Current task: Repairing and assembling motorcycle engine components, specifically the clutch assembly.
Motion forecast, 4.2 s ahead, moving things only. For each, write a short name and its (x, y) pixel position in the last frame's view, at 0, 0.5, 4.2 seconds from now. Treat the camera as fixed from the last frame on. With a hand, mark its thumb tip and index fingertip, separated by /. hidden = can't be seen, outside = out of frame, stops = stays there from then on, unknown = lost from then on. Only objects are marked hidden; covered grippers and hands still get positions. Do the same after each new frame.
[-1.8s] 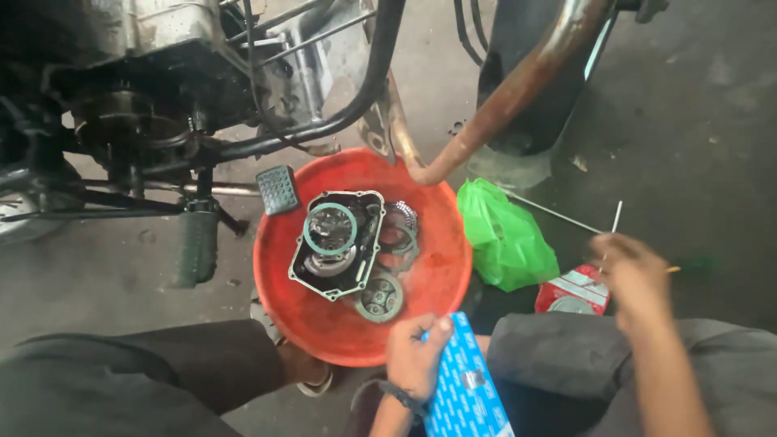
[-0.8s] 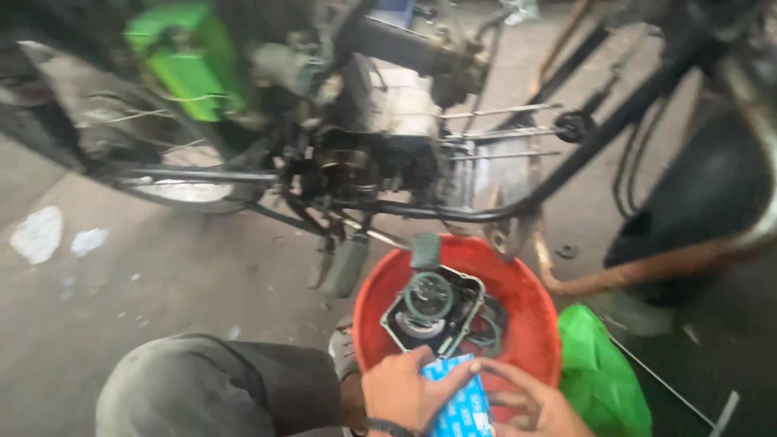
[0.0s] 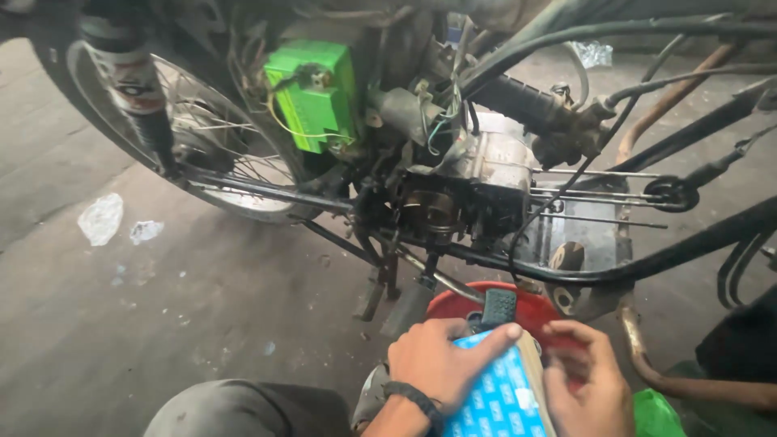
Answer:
blue cardboard parts box: (498, 391) (378, 371) hidden
left hand: (521, 339)/(469, 339) (359, 299)/(407, 319) unknown
right hand: (550, 380)/(550, 330) outside outside

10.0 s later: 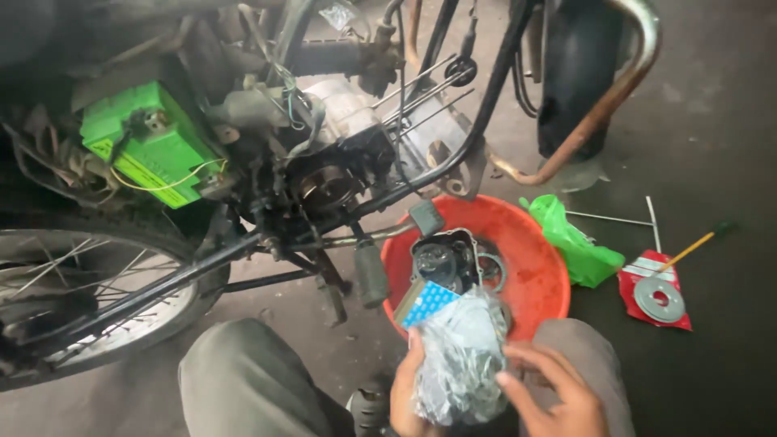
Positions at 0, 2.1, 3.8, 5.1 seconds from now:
plastic-wrapped clutch part: (459, 359) hidden (343, 339) (343, 339)
dark green rag: hidden hidden (447, 343) (343, 238)

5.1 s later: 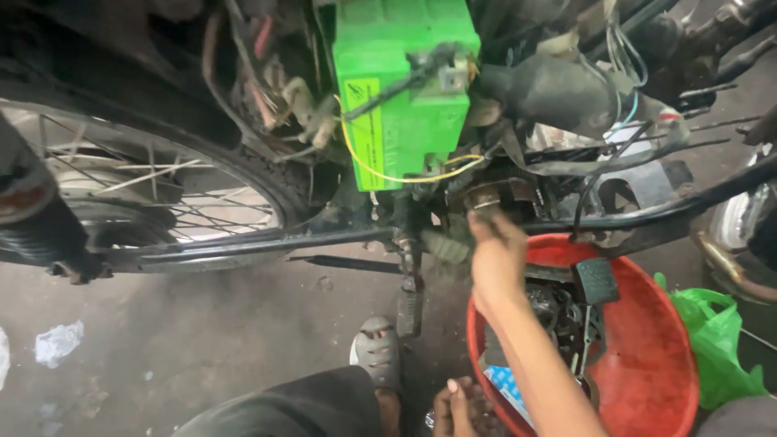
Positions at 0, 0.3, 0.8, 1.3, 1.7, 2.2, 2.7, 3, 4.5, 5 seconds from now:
dark green rag: (449, 246) (487, 235) (478, 287) (458, 230) (514, 233) (459, 238) (519, 231) (508, 223) hidden hidden
left hand: (451, 391)/(461, 385) (454, 391)/(461, 385) (450, 393)/(459, 389) (450, 399)/(454, 395) (444, 398)/(454, 399) (445, 405)/(453, 400) (443, 403)/(450, 403) (437, 401)/(449, 399) unknown
right hand: (467, 221)/(462, 220) (502, 236)/(516, 217) (496, 254)/(470, 254) (447, 245)/(474, 214) (500, 242)/(516, 232) (463, 263)/(465, 250) (509, 216)/(518, 209) (495, 220)/(498, 220) (506, 164)/(471, 181) (517, 168)/(470, 186)

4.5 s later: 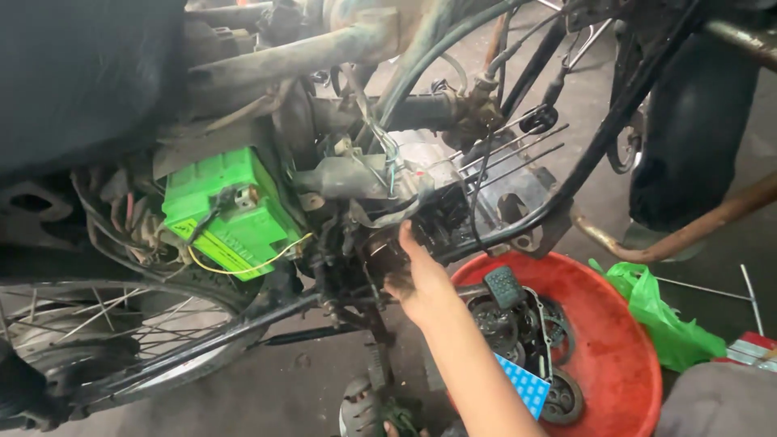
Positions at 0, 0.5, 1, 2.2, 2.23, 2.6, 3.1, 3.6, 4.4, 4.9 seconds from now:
blue cardboard parts box: (523, 387) (523, 387) (523, 387) (506, 411) (506, 412) outside hidden hidden hidden hidden
ring-shaped clutch plate: (497, 340) (497, 340) (497, 340) (497, 340) (497, 340) (497, 340) (497, 340) (494, 341) (574, 420) (566, 421)
clear plastic bag of small parts: (497, 342) (497, 342) (497, 342) (497, 342) (497, 342) (497, 342) (497, 342) (497, 342) (501, 333) (507, 330)
right hand: (408, 230)/(395, 246) (422, 229)/(400, 248) (440, 420)/(453, 369) outside outside outside (503, 409)/(504, 381) (499, 332)/(504, 319) (585, 419)/(581, 415) (574, 422)/(573, 420)

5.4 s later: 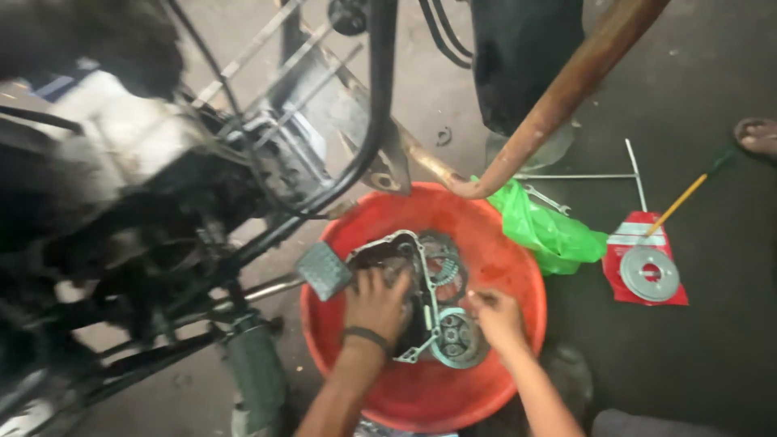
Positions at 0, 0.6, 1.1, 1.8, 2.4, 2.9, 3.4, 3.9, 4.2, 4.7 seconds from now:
clear plastic bag of small parts: (391, 277) (407, 359) outside outside outside outside outside outside outside outside
left hand: (402, 304)/(403, 268) outside/(441, 379) outside/(350, 406) outside outside/(376, 426) outside/(383, 409) outside/(390, 404) outside/(398, 406) outside/(407, 404) outside/(409, 402)
right hand: (467, 306)/(472, 301) (451, 326)/(408, 315) (528, 436)/(433, 422) outside (546, 432)/(539, 414) outside outside outside outside outside

